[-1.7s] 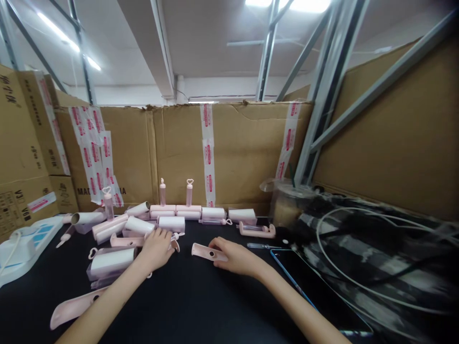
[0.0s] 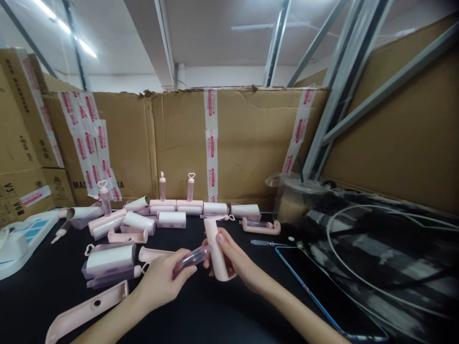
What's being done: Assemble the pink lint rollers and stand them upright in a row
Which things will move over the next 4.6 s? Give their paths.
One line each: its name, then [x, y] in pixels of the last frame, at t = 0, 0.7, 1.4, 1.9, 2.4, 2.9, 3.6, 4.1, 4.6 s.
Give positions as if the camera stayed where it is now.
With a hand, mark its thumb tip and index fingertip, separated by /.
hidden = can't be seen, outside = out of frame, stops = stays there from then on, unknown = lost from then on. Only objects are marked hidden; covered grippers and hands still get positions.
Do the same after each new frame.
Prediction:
pink roller frame: [217, 249] [211, 245] [220, 252] [218, 252] [205, 249] [209, 254] [209, 249] [211, 275] [217, 277]
clear handle with heart loop: [190, 260] [196, 270] [196, 289] [196, 291] [195, 276] [197, 274] [206, 290] [204, 308] [202, 310]
white lint roll: [171, 218] [171, 218] [171, 218] [171, 218] [171, 218] [171, 218] [171, 218] [168, 218] [223, 247]
clear purple roller cover: [171, 226] [171, 226] [171, 226] [171, 226] [171, 226] [171, 226] [171, 226] [168, 226] [223, 258]
left hand: [192, 267]/[194, 262] [199, 271]/[201, 280] [198, 275]/[207, 306] [203, 270]/[197, 311] [201, 279]/[194, 285] [196, 281]/[195, 269] [202, 294]/[200, 271] [203, 336]/[212, 300] [204, 273]/[209, 269]
right hand: [216, 234]/[207, 239] [213, 249]/[206, 245] [224, 261]/[215, 261] [223, 267]/[214, 266] [209, 255]/[204, 246] [210, 253]/[204, 248] [212, 247]/[211, 256] [176, 225]/[174, 209] [220, 243]/[216, 230]

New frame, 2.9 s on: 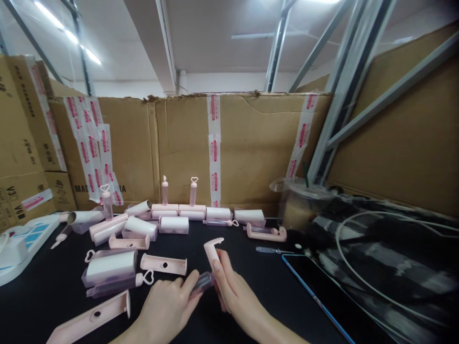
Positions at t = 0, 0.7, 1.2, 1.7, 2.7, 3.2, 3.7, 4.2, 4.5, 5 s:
pink roller frame: [214, 263] [213, 257] [217, 286] [223, 289] [213, 286] stops
clear handle with heart loop: [201, 284] [212, 302] [210, 322] [208, 326] stops
white lint roll: [174, 224] [174, 224] [171, 224] [230, 256] [206, 234] [194, 232] [202, 238] [202, 240] [182, 226] [180, 233]
clear purple roller cover: [174, 231] [174, 231] [171, 232] [228, 266] [221, 268] stops
round pink end cap: hidden hidden hidden hidden [222, 256] [221, 245] [222, 227] [219, 230] [183, 200] [161, 230]
round pink end cap: hidden hidden hidden hidden [215, 271] [215, 271] [215, 271] [215, 271] [215, 271] [216, 236]
left hand: [201, 291]/[199, 278] [208, 307]/[205, 281] outside/[218, 314] [209, 284]/[215, 279] [206, 245]/[200, 224] [195, 241]/[191, 223] [200, 249]/[197, 228] [201, 248]/[198, 228] [182, 221]/[184, 220] [177, 222]/[176, 221]
right hand: [215, 261]/[209, 256] [217, 255]/[216, 264] [179, 231]/[177, 214] [225, 251]/[220, 237] [226, 212]/[213, 206] [216, 241]/[222, 239] [219, 220]/[215, 223] [218, 219]/[207, 223] [215, 256]/[219, 258] [214, 235]/[210, 226]

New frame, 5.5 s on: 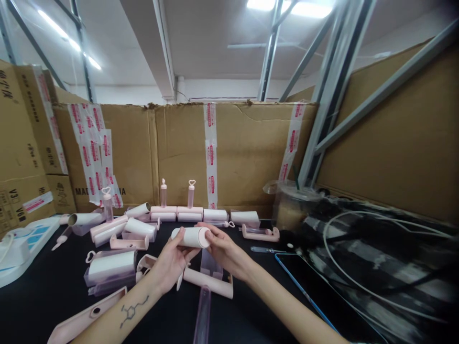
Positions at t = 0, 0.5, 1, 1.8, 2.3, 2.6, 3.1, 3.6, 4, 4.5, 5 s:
pink roller frame: [209, 282] [209, 282] [209, 282] [209, 282] [218, 303] [206, 278] [205, 262] [202, 258] [199, 254] [195, 249] [195, 249]
clear handle with heart loop: [203, 317] [203, 317] [203, 317] [203, 317] [208, 328] [211, 335] outside [205, 282] stops
white lint roll: [190, 237] [188, 237] [207, 217] [206, 224] [190, 233] [190, 238] [199, 226] [213, 215] [217, 226] [225, 217] [219, 223]
clear purple roller cover: [212, 264] [212, 264] [212, 264] [196, 250] [196, 256] [196, 256] [196, 256] [201, 238] [200, 241] [190, 227] [182, 230]
round pink end cap: [173, 236] [171, 236] [189, 212] [191, 217] [172, 233] [175, 242] [184, 226] [192, 208] [196, 231] [205, 217] [198, 223]
round pink end cap: [205, 238] [204, 239] [225, 221] [225, 231] [210, 234] [207, 235] [216, 227] [237, 222] [238, 222] [245, 217] [239, 222]
left hand: [185, 228]/[189, 227] [185, 229]/[185, 228] [186, 222]/[180, 216] [191, 241]/[187, 226] outside/[231, 317] [229, 317]/[230, 302] [218, 308]/[225, 292] [214, 261]/[186, 222] [198, 250]/[192, 223] [188, 234]/[177, 219] [212, 260]/[194, 257]
right hand: [206, 232]/[199, 224] [205, 234]/[199, 225] [219, 216]/[214, 213] [221, 223]/[215, 222] [204, 233]/[201, 224] [202, 234]/[199, 230] [211, 226]/[209, 221] [230, 219]/[223, 213] [234, 212]/[224, 214] [244, 210]/[231, 206] [238, 215]/[226, 211]

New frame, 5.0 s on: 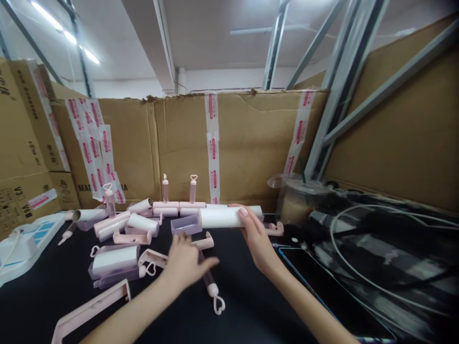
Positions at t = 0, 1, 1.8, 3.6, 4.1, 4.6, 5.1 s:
pink roller frame: [201, 244] [242, 258] [212, 244] [207, 261] [214, 278] [212, 281] [215, 266]
clear handle with heart loop: [209, 279] [211, 277] [207, 282] [211, 304] [216, 314] [207, 315] [223, 312]
white lint roll: [222, 218] [234, 204] [216, 226] [203, 246] [213, 260] [211, 262] [213, 250]
round pink end cap: [200, 219] [213, 199] [190, 228] hidden hidden hidden hidden
left hand: [215, 255]/[197, 251] [219, 287]/[215, 248] [219, 267]/[213, 243] [199, 237]/[196, 242] [211, 253]/[203, 254] [209, 250]/[203, 255] [202, 241]/[202, 240]
right hand: [241, 210]/[230, 206] [255, 202]/[242, 200] [232, 224]/[224, 213] [218, 228]/[218, 246] [231, 228]/[225, 253] [226, 235]/[219, 253] [239, 221]/[219, 232]

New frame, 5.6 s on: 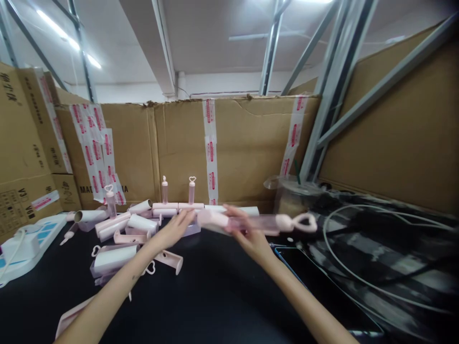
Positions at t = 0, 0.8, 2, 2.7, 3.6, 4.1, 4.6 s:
pink roller frame: [217, 223] [201, 226] [189, 218] [186, 213] stops
clear handle with heart loop: [265, 225] [209, 207] [185, 202] [186, 197] stops
white lint roll: [207, 219] [201, 236] [189, 227] [186, 220] stops
clear purple roller cover: [191, 227] [203, 244] [189, 231] [186, 224] stops
pink roller frame: [166, 258] [166, 258] [166, 258] [166, 258] [186, 236] [175, 255] [175, 259]
clear handle with heart loop: hidden hidden hidden hidden [213, 216] [198, 255] [194, 261]
white lint roll: [214, 207] [214, 207] [214, 211] [215, 217] [216, 250] stops
clear purple roller cover: hidden hidden [214, 216] [215, 225] [213, 256] stops
left hand: [196, 214]/[197, 213] [196, 250]/[186, 213] [183, 219]/[181, 213] [195, 235]/[189, 210] [190, 241]/[189, 237] [171, 228]/[192, 244] [179, 231]/[186, 241]
right hand: [225, 227]/[223, 212] [198, 227]/[204, 227] [218, 211]/[217, 206] [224, 222]/[226, 217] [216, 222]/[217, 218] [207, 262]/[201, 251] [214, 266]/[201, 262]

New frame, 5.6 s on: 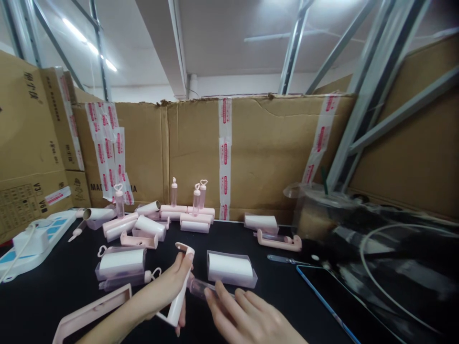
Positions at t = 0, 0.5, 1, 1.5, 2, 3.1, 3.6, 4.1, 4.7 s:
pink roller frame: [179, 287] [183, 268] [183, 279] [180, 272] [199, 300] [203, 310] stops
clear handle with heart loop: [203, 290] [204, 282] [211, 288] [214, 292] hidden [178, 303] stops
white lint roll: [230, 267] [230, 267] [230, 267] [230, 267] [226, 268] [252, 264] [254, 241] [202, 234] [211, 245]
clear purple roller cover: [232, 279] [232, 279] [232, 279] [232, 279] [227, 280] [264, 286] [237, 276] stops
round pink end cap: hidden hidden hidden hidden hidden hidden [226, 276] [226, 272] [229, 245]
left hand: [191, 252]/[196, 266] [194, 252]/[195, 260] [194, 256]/[200, 270] [167, 250]/[211, 243] [208, 298]/[202, 270] [247, 287]/[239, 240] [231, 293]/[221, 228] [211, 248]/[201, 219] [215, 259]/[214, 235]
right hand: [226, 306]/[209, 295] [209, 283]/[208, 284] [215, 297]/[210, 289] [214, 286]/[214, 282] [233, 283]/[226, 233] [245, 270]/[234, 254] [248, 233]/[252, 215] [223, 272]/[234, 266] [232, 240]/[237, 244]

